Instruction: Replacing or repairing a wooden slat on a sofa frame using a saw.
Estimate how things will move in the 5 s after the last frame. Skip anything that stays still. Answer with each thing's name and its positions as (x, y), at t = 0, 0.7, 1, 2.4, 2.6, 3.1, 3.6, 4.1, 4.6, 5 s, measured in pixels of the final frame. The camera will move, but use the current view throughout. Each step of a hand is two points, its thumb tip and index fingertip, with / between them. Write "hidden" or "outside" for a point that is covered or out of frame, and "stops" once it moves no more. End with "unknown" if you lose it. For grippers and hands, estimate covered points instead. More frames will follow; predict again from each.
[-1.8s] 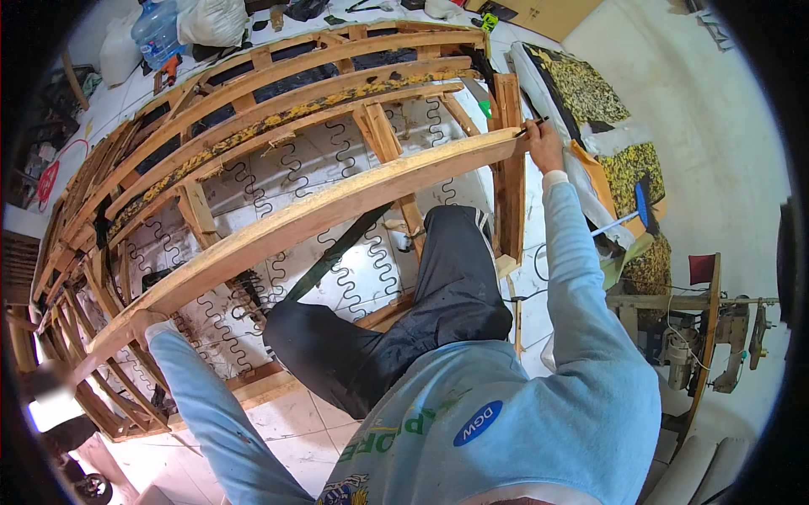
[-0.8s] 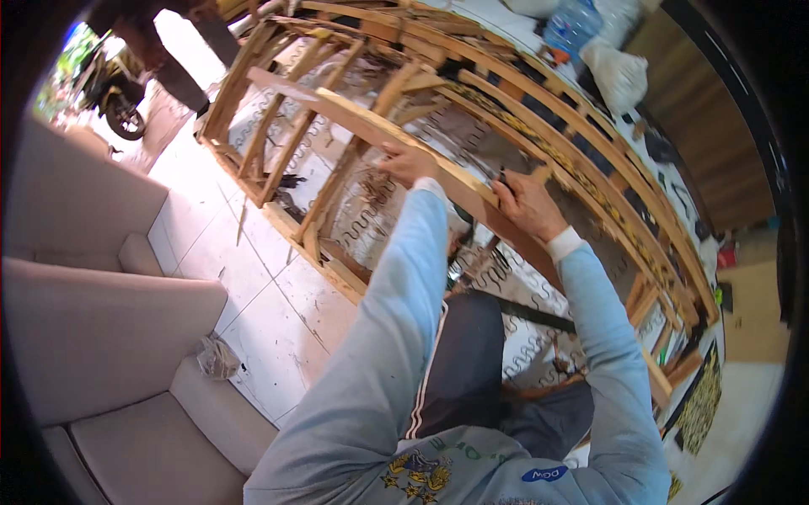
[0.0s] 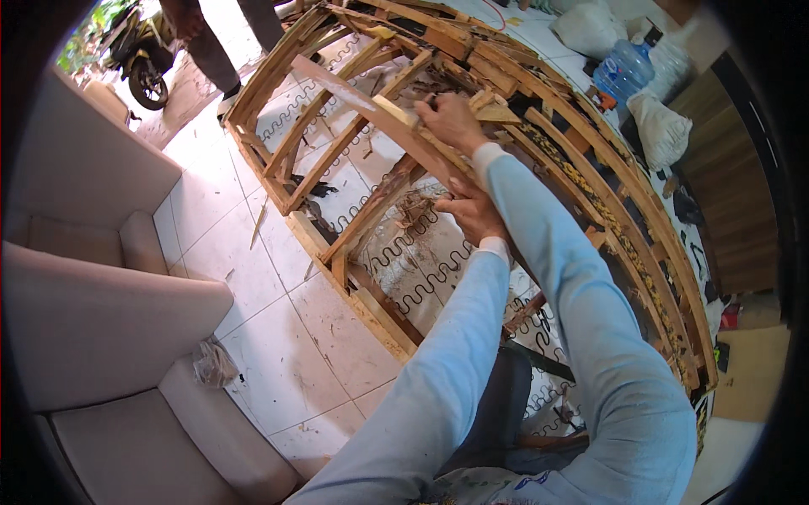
pale wooden plank: (436, 143) (436, 143) (436, 143) (436, 143) (436, 143) (436, 143) (546, 296) (541, 302) stops
long reddish-brown wooden strip: (442, 169) (494, 232) (513, 248) (515, 369) (548, 341) (602, 309) (624, 288) (598, 285) (596, 388) (618, 388)
black marker pen: (429, 98) (531, 200) hidden hidden (591, 448) hidden hidden hidden (591, 459) (605, 471)
left hand: (456, 175)/(453, 193) (438, 177)/(432, 194) (437, 174)/(436, 191) (438, 271)/(439, 265) (517, 294)/(512, 279) (584, 321)/(593, 286) (560, 343)/(582, 320) (548, 344)/(569, 325) (546, 334)/(575, 310) (547, 346)/(572, 322)
right hand: (415, 101)/(430, 112) (513, 198)/(517, 200) (647, 365)/(650, 360) (562, 460)/(580, 447) (564, 463)/(581, 453) (573, 460)/(587, 454) (577, 460)/(589, 454) (573, 460)/(586, 453) (567, 465)/(583, 457) (569, 468)/(585, 461)

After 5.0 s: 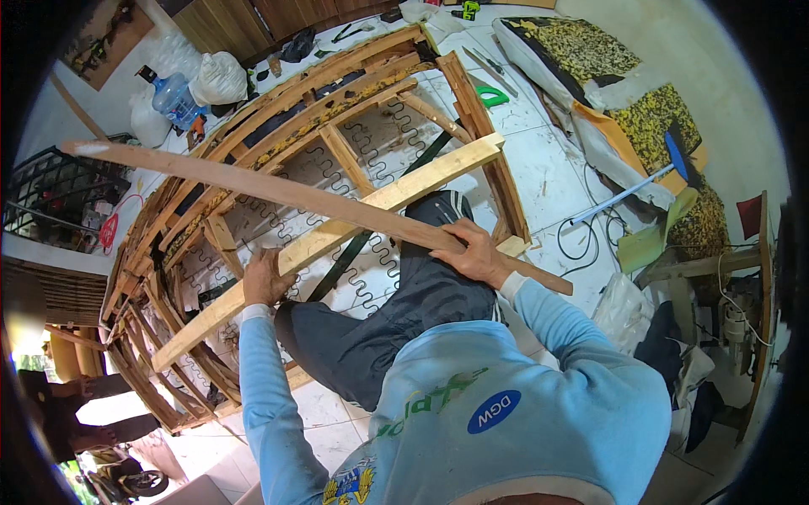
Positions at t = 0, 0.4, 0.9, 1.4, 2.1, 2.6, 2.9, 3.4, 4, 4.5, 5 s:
pale wooden plank: (322, 237) (249, 147) (100, 252) (177, 117) (179, 266) (213, 290) (228, 292) (218, 298) (321, 213) stops
long reddish-brown wooden strip: (331, 206) (322, 125) (424, 9) outside (228, 116) (204, 237) (218, 243) (255, 266) (249, 278) (253, 277) (340, 234)
black marker pen: (452, 209) (463, 194) hidden hidden hidden hidden hidden hidden hidden hidden (443, 166)
left hand: (290, 274)/(274, 249) (243, 194)/(213, 178) unknown
right hand: (437, 256)/(444, 230) (452, 235)/(459, 207) (459, 198)/(460, 160) (473, 162)/(480, 114) (465, 184)/(459, 149) (434, 206)/(425, 180) (431, 200)/(422, 175) (418, 192)/(409, 170) (420, 194)/(407, 174) (430, 196)/(411, 178) (454, 193)/(449, 178)

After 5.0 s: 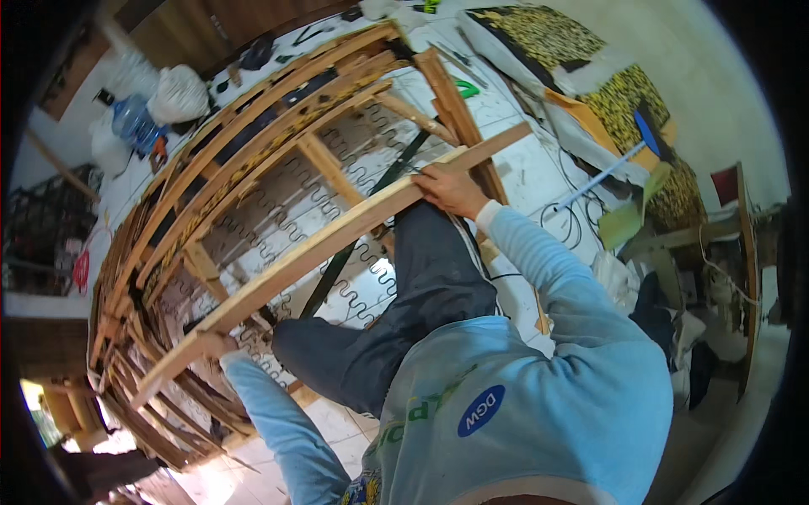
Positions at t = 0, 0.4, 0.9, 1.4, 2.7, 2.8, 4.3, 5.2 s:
long reddish-brown wooden strip: (313, 256) (307, 257) (302, 269) (255, 304) (236, 323) (237, 324) (242, 319) (243, 316)
left hand: (194, 329)/(204, 330) (188, 340)/(198, 355) (190, 345)/(204, 356) (197, 312)/(200, 326) (152, 396)/(156, 394) (153, 397)/(156, 395) (156, 382)/(164, 391) (159, 383)/(167, 394)
right hand: (426, 194)/(419, 179) (412, 194)/(404, 181) (423, 189)/(422, 170) (477, 142)/(468, 138) (493, 132)/(484, 134) (492, 133)/(483, 135) (498, 139)/(492, 141) (497, 133)/(490, 136)

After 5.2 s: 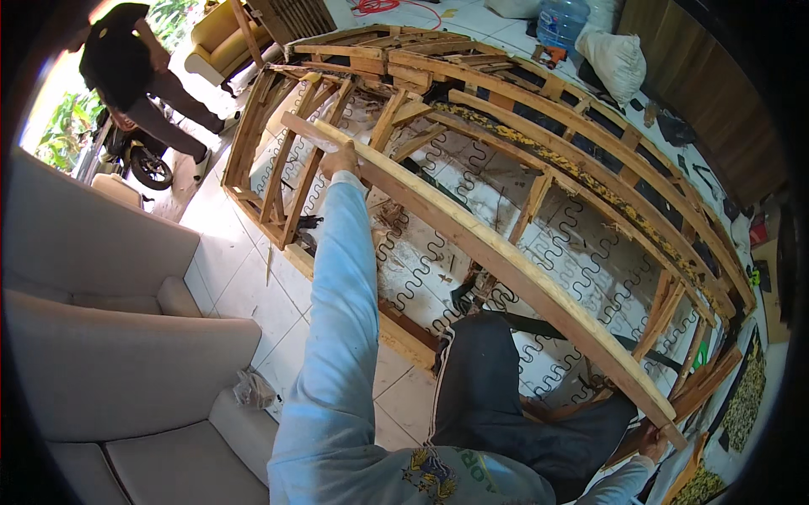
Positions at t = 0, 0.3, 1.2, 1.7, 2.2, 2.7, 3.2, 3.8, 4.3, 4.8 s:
long reddish-brown wooden strip: (483, 252) (524, 302) (537, 300) (511, 283) (521, 282) (557, 316) (545, 308) (550, 312) (553, 316) (527, 299)
black marker pen: hidden hidden hidden hidden hidden hidden hidden (647, 358) (657, 378) (656, 361)
left hand: (336, 142)/(324, 154) (330, 149)/(337, 157) (315, 123)/(304, 145) (396, 156)/(338, 172) (436, 211)/(382, 177) (416, 202)/(354, 158) (411, 207)/(348, 162) (411, 205)/(351, 159) (403, 200)/(348, 155) (378, 205)/(349, 163)
right hand: (672, 418)/(668, 412) (651, 417)/(652, 411) (658, 399)/(658, 398) (656, 401)/(655, 393) (657, 415)/(662, 406) (666, 413)/(659, 408) (675, 423)/(678, 425) (643, 360)/(631, 357) (655, 377)/(649, 376) (651, 364)/(652, 370)

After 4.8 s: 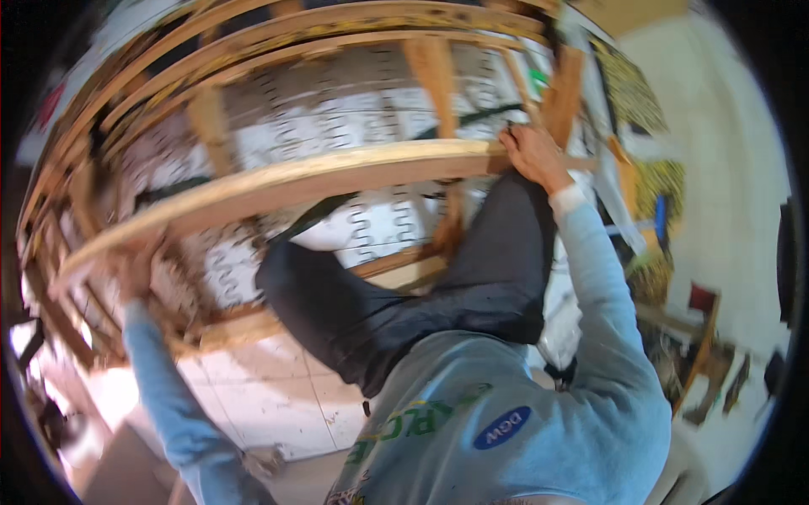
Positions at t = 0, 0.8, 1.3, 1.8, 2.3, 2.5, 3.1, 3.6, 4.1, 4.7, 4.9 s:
long reddish-brown wooden strip: (313, 187) (158, 216) (122, 245) (166, 224) (225, 201) (250, 183) (312, 231) (511, 65) (670, 167) (701, 195) (712, 207)
black marker pen: (511, 129) (96, 210) (102, 216) (109, 223) (447, 131) (467, 146) (515, 189) (589, 166) (635, 171) (682, 180) (695, 183)
left hand: (158, 239)/(118, 234) (189, 207)/(128, 228) (174, 214)/(166, 206) (195, 216)/(121, 242) (192, 207)/(120, 235) (198, 196)/(132, 227) (257, 234)/(236, 221) (432, 167)/(378, 115) unknown
right hand: (505, 135)/(514, 139) (96, 220)/(105, 207) (72, 236)/(75, 231) (104, 222)/(118, 213) (430, 126)/(435, 130) (463, 173)/(448, 145) (491, 229)/(492, 204) (559, 185)/(576, 166) (643, 220)/(650, 220) unknown

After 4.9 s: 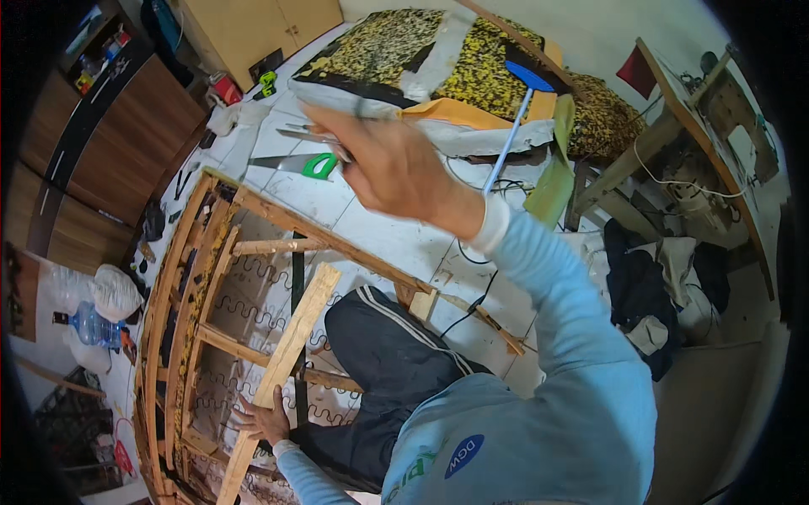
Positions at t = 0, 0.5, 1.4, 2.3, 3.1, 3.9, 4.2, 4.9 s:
pale wooden plank: (272, 383) (272, 383) (272, 383) (272, 383) (272, 383) (272, 383) (272, 383) (284, 365)
black marker pen: (360, 111) (479, 303) (381, 370) (381, 370) hidden hidden hidden hidden
left hand: (277, 391)/(238, 397) (278, 383)/(237, 388) (287, 381)/(246, 391) (288, 380)/(252, 391) (288, 371)/(254, 383) (295, 372)/(260, 382) (285, 372)/(247, 383) (287, 389)/(253, 388)
right hand: (353, 155)/(328, 107) (479, 301)/(491, 302) (401, 440)/(405, 438) (398, 484)/(371, 478) (360, 476)/(337, 471) (374, 420)/(357, 411) (380, 275)/(377, 271) (325, 311)/(297, 293)

